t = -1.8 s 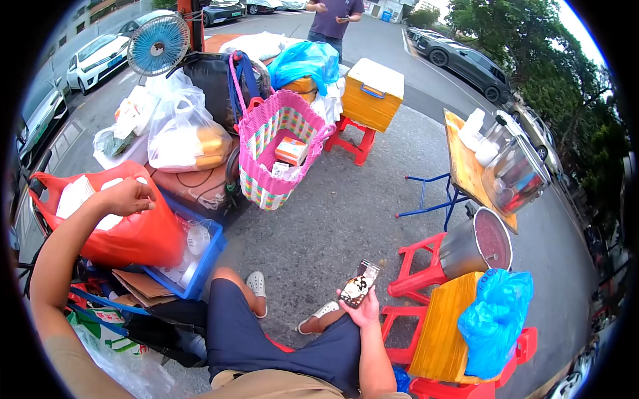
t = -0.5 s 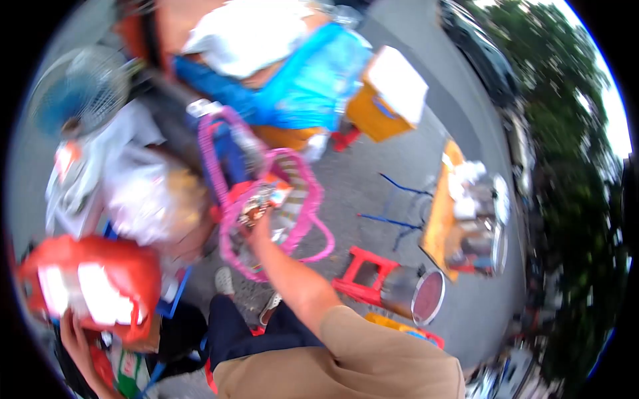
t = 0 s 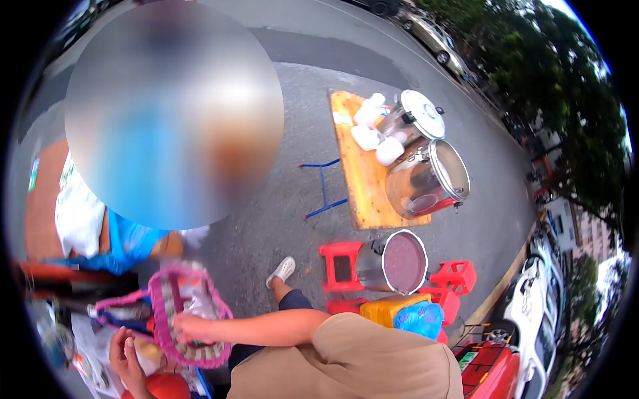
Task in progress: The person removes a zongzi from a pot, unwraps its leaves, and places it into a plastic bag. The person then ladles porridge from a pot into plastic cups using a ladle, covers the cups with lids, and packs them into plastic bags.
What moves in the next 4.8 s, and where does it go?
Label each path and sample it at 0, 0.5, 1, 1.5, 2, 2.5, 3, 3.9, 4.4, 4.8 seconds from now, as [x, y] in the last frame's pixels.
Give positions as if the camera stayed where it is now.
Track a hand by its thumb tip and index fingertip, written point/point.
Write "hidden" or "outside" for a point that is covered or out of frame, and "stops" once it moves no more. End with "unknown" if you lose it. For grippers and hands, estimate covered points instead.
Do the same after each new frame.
silver pressure cooker lid: [422, 114] [422, 114] [426, 112] [424, 113] [425, 114] [435, 104] [439, 101] stops
left hand: [127, 341]/[123, 330] [344, 133]/[346, 126] [407, 102]/[423, 101] [410, 104]/[425, 106] [409, 104]/[426, 107] [427, 90]/[443, 94] [430, 88]/[445, 91] stops
right hand: [173, 327]/[172, 330] [366, 144]/[362, 144] [421, 125]/[416, 128] [425, 119]/[422, 123] [426, 119]/[424, 123] [446, 102]/[445, 102] unknown

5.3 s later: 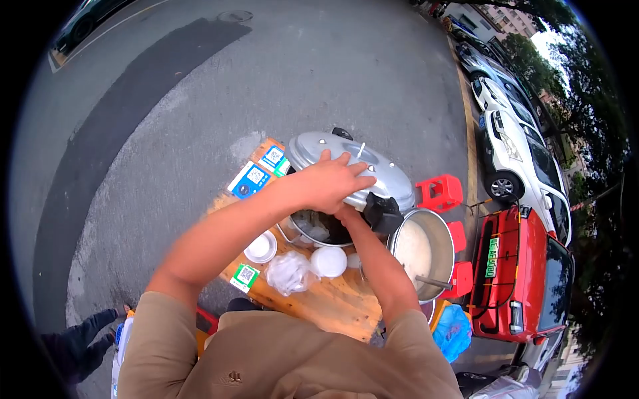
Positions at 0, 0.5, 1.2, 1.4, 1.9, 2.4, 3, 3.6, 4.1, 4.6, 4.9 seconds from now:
silver pressure cooker lid: [352, 170] [352, 172] [346, 180] [339, 192] [338, 197] [344, 197] stops
leaf-wrapped zongzi: hidden hidden [234, 259] [245, 282] [340, 348] outside [385, 392] [394, 398] outside outside outside
white string: hidden hidden hidden hidden [342, 350] outside [388, 389] [392, 398] outside outside outside
left hand: [336, 199]/[371, 180] [334, 200]/[369, 183] [326, 211]/[362, 198] [318, 228]/[349, 218] [314, 242]/[344, 238] [311, 277]/[344, 261] [389, 391]/[388, 394] outside/[392, 395] outside outside outside

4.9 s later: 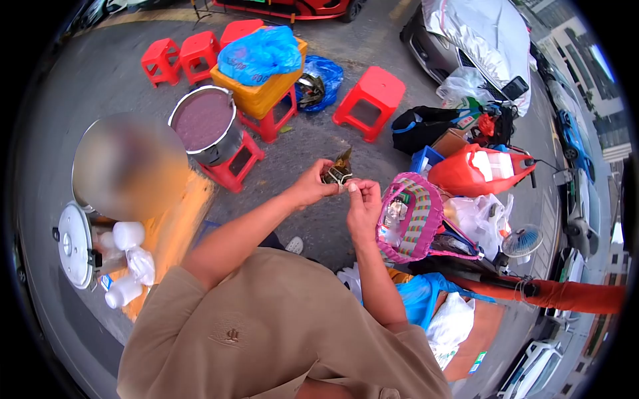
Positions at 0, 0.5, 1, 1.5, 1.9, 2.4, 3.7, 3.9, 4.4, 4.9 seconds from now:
leaf-wrapped zongzi: [337, 173] [366, 146] [363, 128] [375, 123] [363, 134] [342, 106] [355, 75] [386, 81] [380, 85] [387, 85]
white string: [339, 177] [363, 150] [372, 132] [398, 132] [396, 139] [394, 142] [384, 95] [383, 82] [422, 107] hidden
left hand: [341, 188]/[335, 165] [366, 163]/[363, 136] [358, 138]/[358, 121] [376, 125]/[374, 122] [359, 137]/[369, 128] [328, 100]/[347, 108] [350, 71]/[357, 76] [384, 71]/[390, 78] [381, 87]/[376, 84] [388, 87]/[385, 84]
right hand: [352, 185]/[357, 185] [368, 155]/[373, 160] [399, 129]/[400, 131] [434, 131]/[435, 134] [448, 133]/[447, 136] [463, 154]/[460, 156] [431, 109]/[435, 109] [374, 93]/[370, 87] [409, 104]/[405, 100] [453, 170]/[454, 170]

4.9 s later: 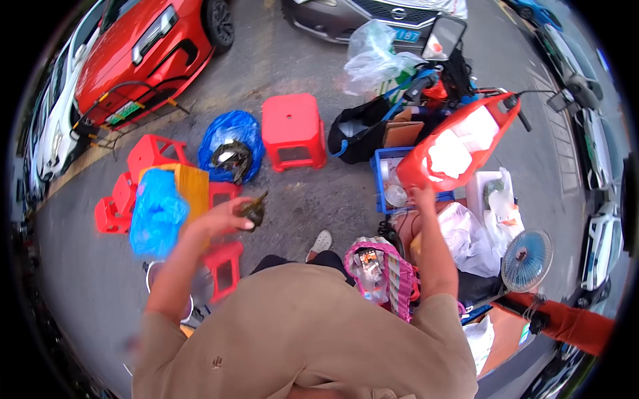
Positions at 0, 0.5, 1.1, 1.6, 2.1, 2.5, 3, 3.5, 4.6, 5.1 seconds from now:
leaf-wrapped zongzi: [253, 211] [293, 195] [281, 209] [261, 221] [275, 231] [276, 233] [274, 228] [274, 220] [253, 199] [282, 208]
left hand: [250, 227]/[254, 199] [291, 213]/[285, 181] [269, 189]/[281, 187] [266, 204]/[274, 206] [263, 234]/[278, 230] [265, 240]/[278, 232] [254, 235]/[269, 226] [248, 230]/[277, 217] [262, 209]/[262, 195] [279, 213]/[286, 207]
right hand: [415, 186]/[417, 182] [306, 194]/[300, 196] [288, 211]/[288, 205] [259, 232]/[256, 227] [305, 206]/[316, 197] [287, 222]/[299, 215] [301, 223]/[302, 215] [293, 214]/[288, 210] [242, 221]/[240, 216] [253, 247]/[256, 243]

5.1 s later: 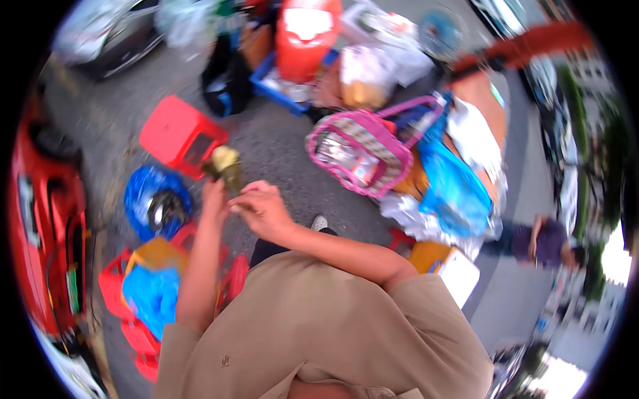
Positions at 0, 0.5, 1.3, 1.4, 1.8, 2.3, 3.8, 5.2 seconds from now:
leaf-wrapped zongzi: [226, 167] [219, 198] [311, 247] [343, 248] [354, 249] [301, 253] [261, 244] [332, 253]
left hand: [227, 172]/[228, 164] [214, 194]/[218, 184] [312, 245]/[308, 224] [343, 249]/[344, 228] [351, 246]/[358, 228] [295, 247]/[304, 233] [256, 245]/[265, 232] [331, 249]/[337, 234]
right hand: [237, 210]/[235, 203] [416, 243]/[418, 237] [451, 216]/[446, 217] [451, 216]/[444, 219] [452, 224]/[450, 222] [461, 233]/[462, 233] [407, 217]/[403, 216] [452, 281]/[456, 279]

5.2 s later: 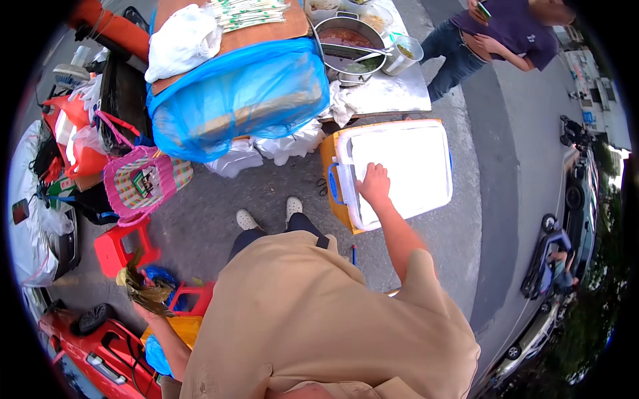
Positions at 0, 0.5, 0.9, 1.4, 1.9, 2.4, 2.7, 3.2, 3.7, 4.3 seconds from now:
leaf-wrapped zongzi: [140, 287] [144, 294] [141, 292] [127, 297] [135, 286] [130, 281] [130, 277] [119, 282] [126, 291] [119, 316]
small clear plastic bag: hidden [330, 168] [199, 233] [135, 269] [136, 270] [137, 252] [136, 268] [101, 265] [124, 272] [114, 304]
left hand: [132, 288]/[131, 274] [144, 297]/[145, 283] [140, 297]/[139, 281] [127, 303]/[127, 287] [136, 293]/[138, 280] [131, 287]/[131, 275] [130, 284]/[132, 273] [122, 287]/[119, 274] [131, 299]/[121, 277] [113, 322]/[114, 309]
right hand: [364, 179]/[370, 171] [324, 184]/[322, 181] [199, 223]/[193, 222] [141, 269]/[145, 264] [123, 254]/[126, 257] [141, 236]/[136, 236] [129, 260]/[136, 268] [98, 270]/[98, 258] [137, 289]/[127, 276] [122, 317]/[115, 307]

